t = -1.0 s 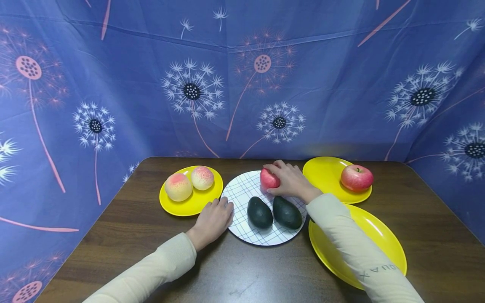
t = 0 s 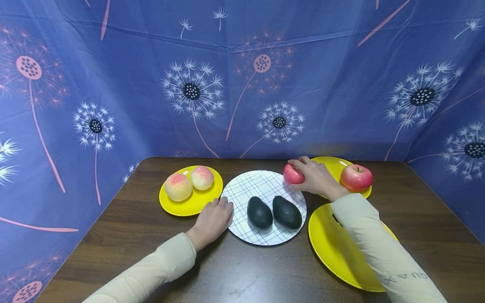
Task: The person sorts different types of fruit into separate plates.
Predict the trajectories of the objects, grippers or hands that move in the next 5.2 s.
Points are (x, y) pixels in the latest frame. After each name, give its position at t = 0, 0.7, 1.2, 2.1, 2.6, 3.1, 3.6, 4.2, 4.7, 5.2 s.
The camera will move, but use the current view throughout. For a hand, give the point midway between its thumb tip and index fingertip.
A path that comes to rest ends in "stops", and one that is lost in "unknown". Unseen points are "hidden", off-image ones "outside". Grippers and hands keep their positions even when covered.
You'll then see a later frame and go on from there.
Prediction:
red apple: (295, 174) (313, 173) (320, 173) (321, 174) stops
right hand: (296, 175) (316, 173) (323, 174) (324, 174) (325, 174) (325, 173) (321, 173) (309, 180) (296, 193) (287, 203)

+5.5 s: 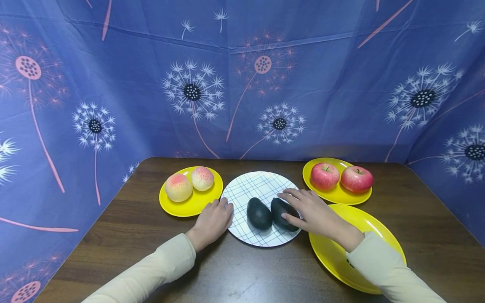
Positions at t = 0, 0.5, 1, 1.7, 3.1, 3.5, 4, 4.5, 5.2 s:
dark green avocado: (286, 214) (285, 214) (284, 214) (285, 213) (318, 208) (331, 210) (340, 215) (346, 217) (348, 217)
right hand: (286, 208) (281, 217) (281, 219) (283, 216) (318, 209) (331, 213) (340, 217) (347, 221) (347, 221)

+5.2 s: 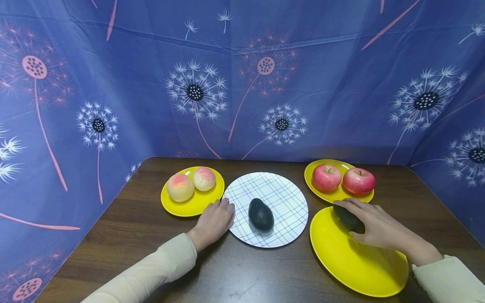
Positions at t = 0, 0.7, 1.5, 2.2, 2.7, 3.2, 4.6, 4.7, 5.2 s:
right hand: (349, 222) (345, 219) (327, 210) (303, 213) (283, 216) (267, 218) (259, 221) stops

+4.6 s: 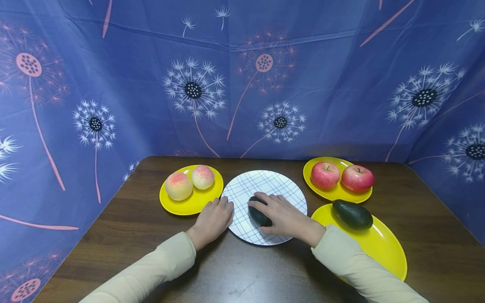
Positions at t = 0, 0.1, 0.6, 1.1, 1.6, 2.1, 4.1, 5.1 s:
dark green avocado: (261, 212) (261, 212) (260, 212) (262, 212) (273, 211) (290, 210) (337, 232) (340, 235)
right hand: (258, 219) (258, 219) (257, 220) (259, 220) (270, 218) (289, 217) (337, 242) (341, 246)

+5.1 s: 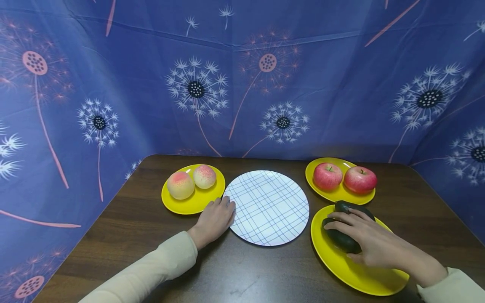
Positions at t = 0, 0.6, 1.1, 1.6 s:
right hand: (343, 247) (342, 247) (339, 245) (341, 230)

